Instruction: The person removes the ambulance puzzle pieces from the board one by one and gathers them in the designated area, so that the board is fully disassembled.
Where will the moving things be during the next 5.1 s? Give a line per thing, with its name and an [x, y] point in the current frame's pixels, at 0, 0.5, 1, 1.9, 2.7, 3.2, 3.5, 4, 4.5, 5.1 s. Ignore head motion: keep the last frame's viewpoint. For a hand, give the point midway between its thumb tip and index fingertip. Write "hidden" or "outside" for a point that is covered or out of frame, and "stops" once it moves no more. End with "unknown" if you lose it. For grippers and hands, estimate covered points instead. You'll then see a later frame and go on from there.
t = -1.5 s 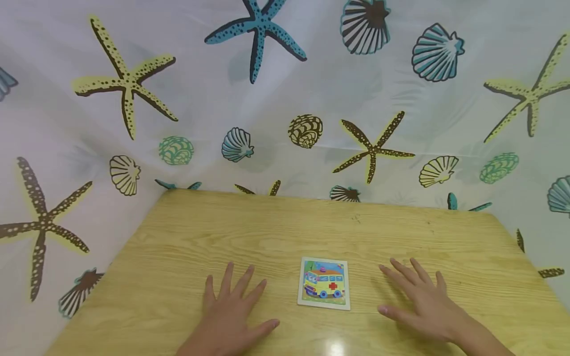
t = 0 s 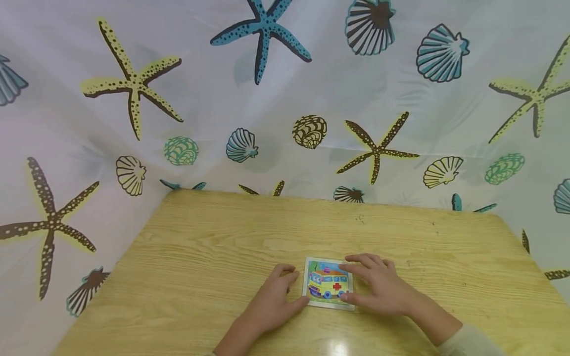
right hand: [319, 269] [308, 266] [299, 259] [294, 262] [290, 263] [293, 268] [291, 265] stops

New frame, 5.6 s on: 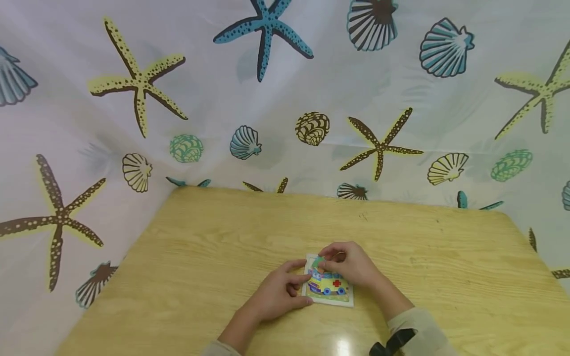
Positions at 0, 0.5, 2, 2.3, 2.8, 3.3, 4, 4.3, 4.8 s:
green corner puzzle piece: [319, 262] [324, 260] [358, 263] [358, 263] hidden hidden hidden hidden hidden
right hand: [301, 252] [308, 248] [340, 252] [339, 250] [329, 248] [311, 252] [300, 257] [301, 257] [305, 252]

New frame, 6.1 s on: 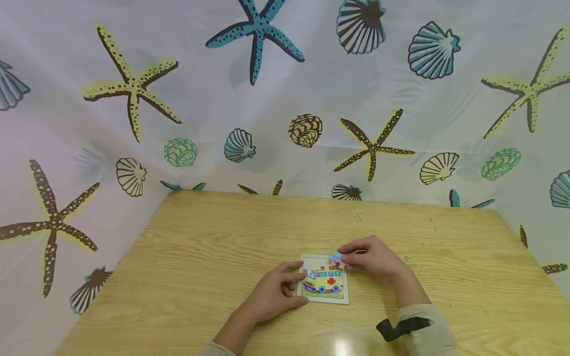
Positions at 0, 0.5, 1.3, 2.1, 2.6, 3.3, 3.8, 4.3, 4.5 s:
blue and red puzzle piece: [338, 260] [353, 258] [377, 263] stops
right hand: [320, 247] [335, 245] [354, 250] [356, 245] [351, 240] [330, 244] [319, 247] [313, 253] [312, 255]

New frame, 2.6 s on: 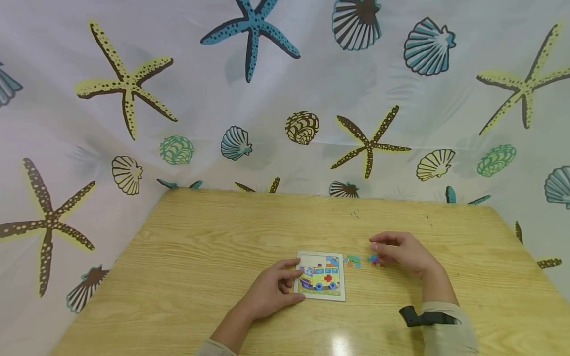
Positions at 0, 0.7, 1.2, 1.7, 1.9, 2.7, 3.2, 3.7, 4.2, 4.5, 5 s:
blue and orange corner puzzle piece: [332, 261] [332, 261] [332, 261] [332, 261] [333, 261] [335, 261] [334, 261] [335, 259] [339, 259] [345, 255] [354, 255]
right hand: [348, 237] [327, 241] [316, 244] [310, 249] [309, 252] [305, 257] [305, 257] [310, 251] [319, 246] [324, 242] [333, 240]

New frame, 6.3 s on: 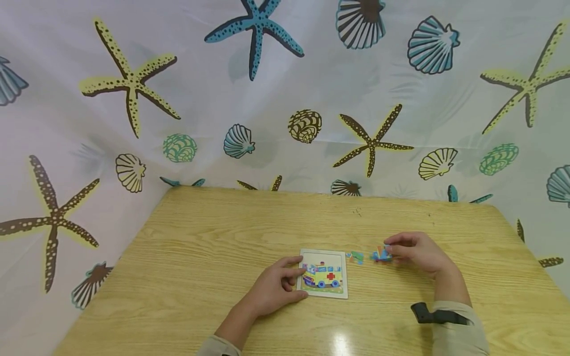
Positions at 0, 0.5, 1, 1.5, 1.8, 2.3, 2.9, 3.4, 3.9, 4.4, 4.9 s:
blue and orange corner puzzle piece: [386, 251] [394, 253] [401, 258] stops
right hand: [361, 238] [371, 240] [375, 245] [377, 246] [377, 243] [372, 237] [363, 237] [357, 236] [350, 235] [341, 235] [328, 240]

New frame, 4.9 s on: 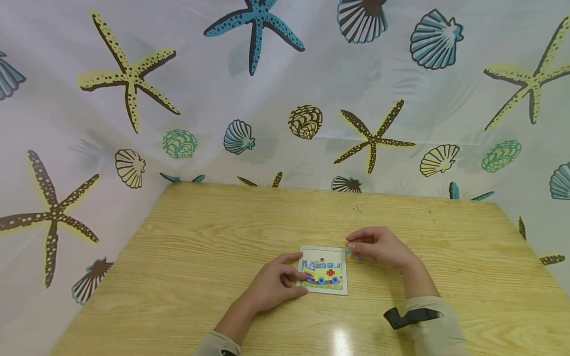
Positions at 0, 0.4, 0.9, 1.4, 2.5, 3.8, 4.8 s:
ambulance windshield puzzle piece: [309, 265] [309, 265] [309, 265] [309, 265] [310, 263] [335, 255] [355, 265]
right hand: [328, 236] [311, 242] [299, 248] [296, 251] [294, 254] [317, 244] [334, 252]

